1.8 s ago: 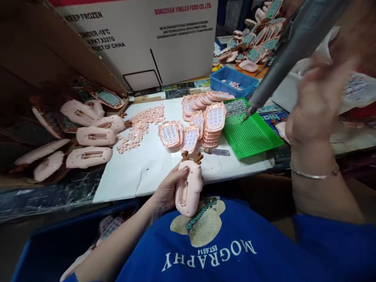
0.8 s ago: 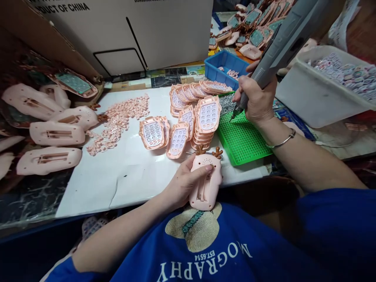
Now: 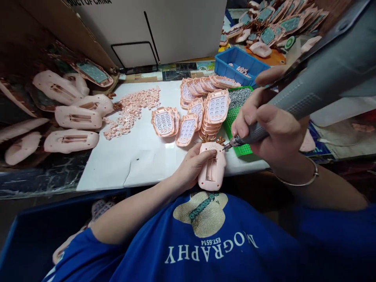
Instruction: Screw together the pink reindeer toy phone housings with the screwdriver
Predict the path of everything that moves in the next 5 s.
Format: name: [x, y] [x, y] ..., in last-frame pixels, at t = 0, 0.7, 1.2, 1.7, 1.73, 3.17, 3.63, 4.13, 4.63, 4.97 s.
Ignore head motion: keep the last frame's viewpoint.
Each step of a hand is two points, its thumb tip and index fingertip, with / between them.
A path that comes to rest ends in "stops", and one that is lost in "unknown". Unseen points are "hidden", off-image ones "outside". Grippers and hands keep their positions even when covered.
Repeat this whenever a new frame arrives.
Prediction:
gray electric screwdriver: hidden hidden [296, 40] [320, 31] [322, 30] [260, 98] [261, 101] [253, 95] [309, 44] [333, 22]
pink reindeer toy phone: [211, 166] [212, 167] [212, 168] [212, 168] [213, 168] [212, 171] [213, 171] [213, 171] [214, 172] [215, 174]
left hand: [220, 151]/[216, 146] [223, 151]/[218, 148] [221, 152]/[218, 148] [221, 158]/[218, 149] [221, 158]/[218, 148] [216, 154]/[219, 145] [214, 158]/[219, 147] [218, 160]/[220, 149] [222, 160]/[221, 152] [223, 175]/[223, 168]
right hand: [253, 108]/[264, 82] [249, 98]/[254, 81] [252, 65]/[265, 63] [268, 53]/[283, 49] [271, 52]/[284, 53] [233, 114]/[239, 91] [230, 117]/[240, 94] [220, 120]/[227, 100] unknown

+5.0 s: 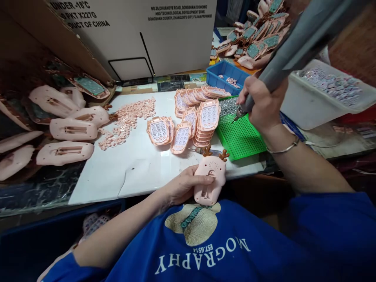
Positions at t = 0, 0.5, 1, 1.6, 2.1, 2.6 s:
gray electric screwdriver: [291, 51] [278, 56] [297, 64] [250, 114] [268, 90] [296, 84]
pink reindeer toy phone: [209, 179] [205, 166] [188, 150] [183, 148] [187, 148] [196, 149]
left hand: [216, 180]/[217, 173] [210, 166]/[216, 160] [193, 151]/[198, 141] [187, 145]/[187, 135] [196, 146]/[195, 136] [205, 146]/[204, 137]
right hand: [245, 78]/[256, 71] [244, 86]/[250, 77] [263, 67]/[270, 61] [210, 130]/[216, 105] [212, 134]/[212, 118] [225, 138]/[226, 124]

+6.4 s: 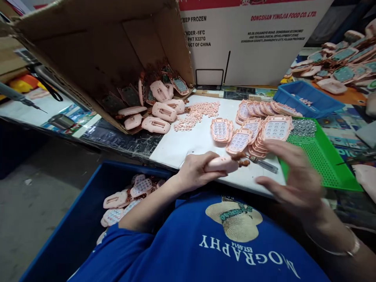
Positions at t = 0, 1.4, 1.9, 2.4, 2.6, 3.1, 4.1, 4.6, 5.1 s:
pink reindeer phone back housing: [156, 125] hidden [140, 116] [188, 138] [203, 151] [226, 117] [227, 128] [222, 131] [214, 134]
pink phone keypad front panel: [222, 129] [222, 129] [222, 129] [222, 129] [222, 129] [222, 129] [233, 142] [234, 144] [236, 146]
right hand: [251, 179]/[263, 147] [216, 162]/[211, 162] [209, 160]/[205, 161] [203, 131]/[196, 138] [205, 144]/[201, 148] [221, 127]/[232, 112] [219, 128]/[235, 127] unknown

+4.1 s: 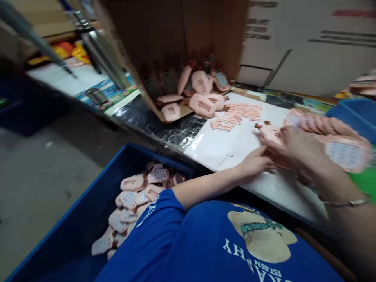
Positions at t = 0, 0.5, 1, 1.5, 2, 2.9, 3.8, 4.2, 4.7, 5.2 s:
pink reindeer phone back housing: [273, 137] [272, 140] [272, 143] [289, 157] [297, 162] [291, 209] [284, 204] [329, 219] [330, 205] [328, 204]
pink phone keypad front panel: [276, 154] [282, 156] [290, 160] [301, 165] [308, 172] hidden hidden hidden hidden hidden
left hand: [276, 166]/[281, 154] [273, 147]/[276, 151] [279, 149]/[276, 148] [299, 178]/[292, 153] [306, 175]/[304, 163] [298, 203]/[290, 193] [293, 193]/[286, 188] [363, 227]/[335, 210] [361, 206]/[331, 191] [360, 203]/[330, 188]

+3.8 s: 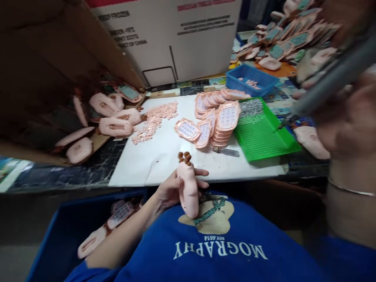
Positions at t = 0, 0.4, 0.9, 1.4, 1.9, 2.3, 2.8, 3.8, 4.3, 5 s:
gray electric screwdriver: [335, 78] [339, 36] [308, 54] [309, 52] [294, 82] [279, 87] [281, 73] [283, 57] [298, 45] [313, 86]
pink reindeer phone back housing: [188, 189] [227, 179] [230, 165] [229, 165] [230, 166] [231, 167] [230, 168] [226, 164] stops
left hand: [185, 178]/[196, 171] [241, 174]/[236, 166] [242, 155]/[233, 151] [240, 153]/[233, 149] [239, 154]/[233, 149] [240, 154]/[234, 149] [240, 152]/[235, 150] [232, 158]/[232, 154] stops
right hand: [350, 83]/[334, 69] [287, 75]/[297, 59] [279, 72]/[268, 72] [269, 75]/[276, 74] [278, 81]/[289, 72] [247, 103]/[240, 93] unknown

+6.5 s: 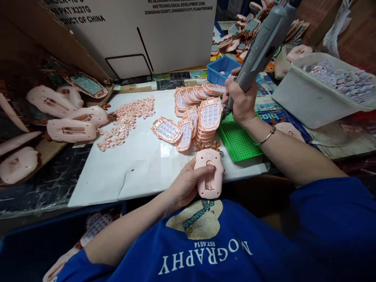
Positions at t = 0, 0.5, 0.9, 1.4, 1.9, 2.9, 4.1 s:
gray electric screwdriver: [258, 55] [295, 37] hidden hidden hidden hidden hidden
pink reindeer phone back housing: [209, 173] [192, 165] [183, 148] [186, 149] [190, 152] [190, 159] [178, 150]
left hand: [219, 167]/[216, 158] [199, 170]/[206, 159] [189, 147]/[189, 135] [192, 148]/[188, 131] [189, 144]/[195, 138] [200, 161]/[204, 149] [195, 162]/[192, 144]
right hand: [224, 79]/[234, 75] [247, 62]/[259, 58] unknown

